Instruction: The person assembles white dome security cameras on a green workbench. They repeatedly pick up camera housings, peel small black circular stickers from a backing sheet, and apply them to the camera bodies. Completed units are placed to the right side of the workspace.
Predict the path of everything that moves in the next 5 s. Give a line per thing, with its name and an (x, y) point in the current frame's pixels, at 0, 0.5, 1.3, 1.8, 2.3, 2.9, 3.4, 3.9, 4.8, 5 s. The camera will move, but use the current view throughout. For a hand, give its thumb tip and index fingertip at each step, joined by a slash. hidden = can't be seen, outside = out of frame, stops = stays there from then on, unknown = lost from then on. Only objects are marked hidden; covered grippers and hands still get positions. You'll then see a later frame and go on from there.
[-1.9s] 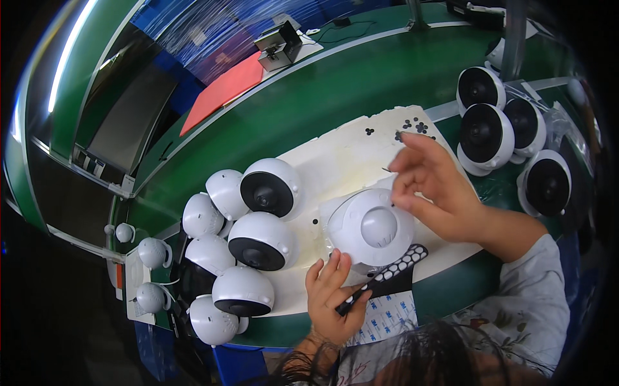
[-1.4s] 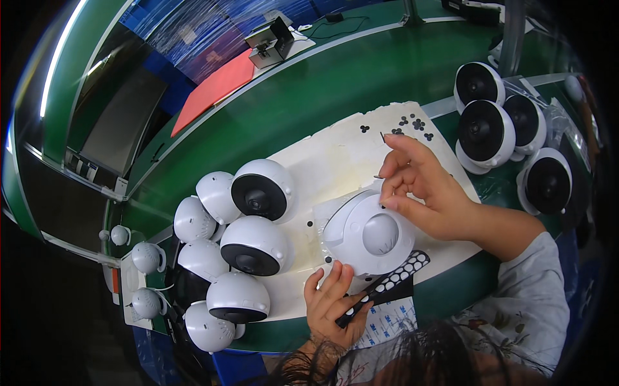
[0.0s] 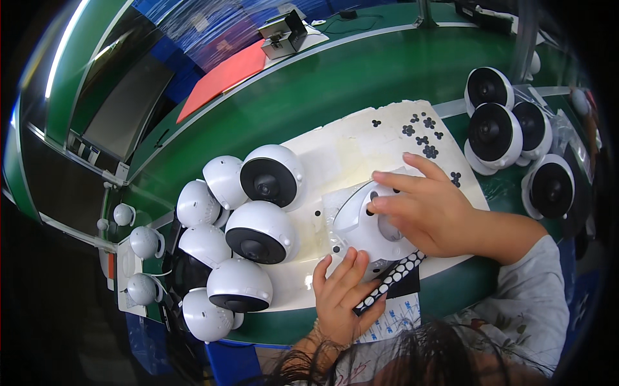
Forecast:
white dome camera: (372, 224) (377, 223) (383, 218) (391, 216) (392, 216) (398, 88) (499, 53) stops
white dome camera: (494, 136) (494, 136) (494, 136) (494, 136) (494, 136) (494, 136) (494, 136) (479, 159) (378, 220) (378, 220)
black sticker backing sheet: (391, 281) (385, 282) (374, 290) (393, 271) (392, 273) (406, 281) (406, 278) (405, 276) (371, 301) (378, 288)
left hand: (376, 294)/(372, 283) (377, 291)/(375, 279) (378, 286)/(371, 279) (375, 290)/(371, 282) (373, 291)/(369, 281) (382, 305)/(386, 287) (381, 307)/(391, 285) (384, 306)/(387, 290) (375, 296)/(372, 285) (372, 295)/(371, 283)
right hand: (395, 224)/(376, 202) (402, 251)/(403, 247) (402, 282)/(400, 274) (425, 227)/(422, 221) (434, 232)/(426, 219) (407, 106)/(399, 92) (425, 179)/(420, 161) (485, 179)/(484, 161) (397, 298)/(388, 292) (406, 308)/(390, 310)

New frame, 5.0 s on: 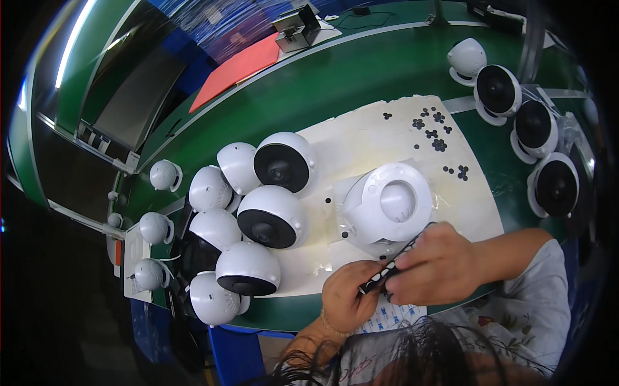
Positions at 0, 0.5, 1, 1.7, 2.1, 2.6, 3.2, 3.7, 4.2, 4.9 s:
black sticker backing sheet: (386, 272) (388, 278) (400, 264) (408, 258) (407, 260) (403, 267) (402, 262) (396, 267) (388, 267) (402, 254)
right hand: (413, 293)/(397, 292) (401, 294)/(380, 296) (426, 225)/(421, 199) (414, 182)/(401, 140) (413, 188)/(399, 156) (386, 203)/(368, 160) (414, 223)/(409, 215) (409, 240)/(408, 232) (417, 262)/(409, 244) (428, 219)/(423, 214)

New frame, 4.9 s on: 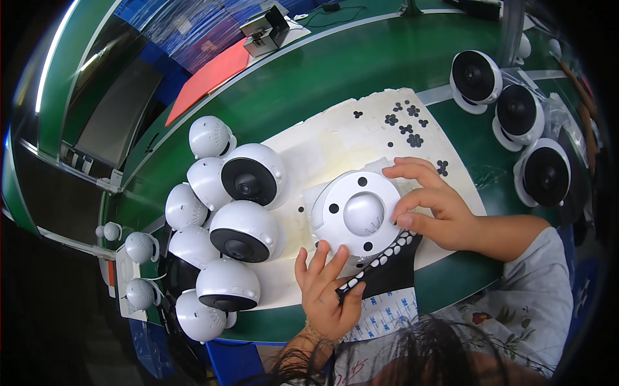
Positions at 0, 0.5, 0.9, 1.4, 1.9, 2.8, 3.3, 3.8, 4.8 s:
white dome camera: (357, 213) (357, 214) (354, 214) (359, 213) (390, 51) (418, 47) stops
white dome camera: (211, 137) (211, 137) (211, 137) (211, 137) (211, 137) (315, 97) (354, 220) (359, 214) (359, 214)
black sticker backing sheet: (378, 262) (380, 260) (381, 261) (380, 261) (388, 270) (394, 273) (369, 270) (358, 270) (351, 282)
left hand: (360, 281)/(350, 279) (361, 280)/(347, 282) (359, 284)/(352, 276) (355, 283)/(348, 275) (364, 295)/(359, 280) (367, 299)/(371, 279) (352, 288)/(347, 279) (337, 281)/(329, 275) (346, 285)/(338, 283)
right hand: (402, 225)/(397, 220) (413, 223)/(402, 196) (391, 216)/(380, 221) (391, 218)/(380, 223) (392, 80)/(392, 75) (319, 93)/(322, 87) (387, 191)/(386, 180) (397, 262)/(387, 232) (392, 275)/(372, 272)

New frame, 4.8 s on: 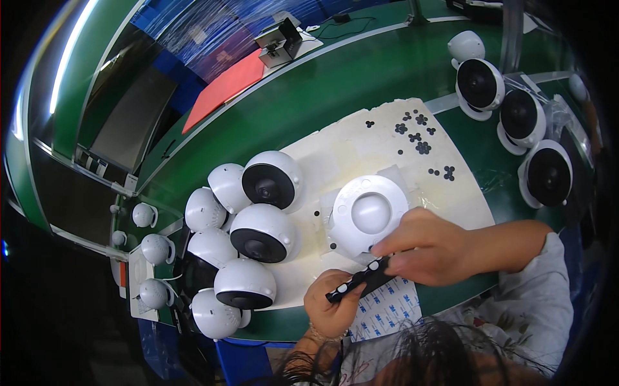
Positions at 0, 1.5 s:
black sticker backing sheet: (362, 279) (393, 266)
left hand: (357, 284)/(350, 282) (370, 291)/(370, 281)
right hand: (400, 270)/(381, 264) (385, 188)/(367, 133)

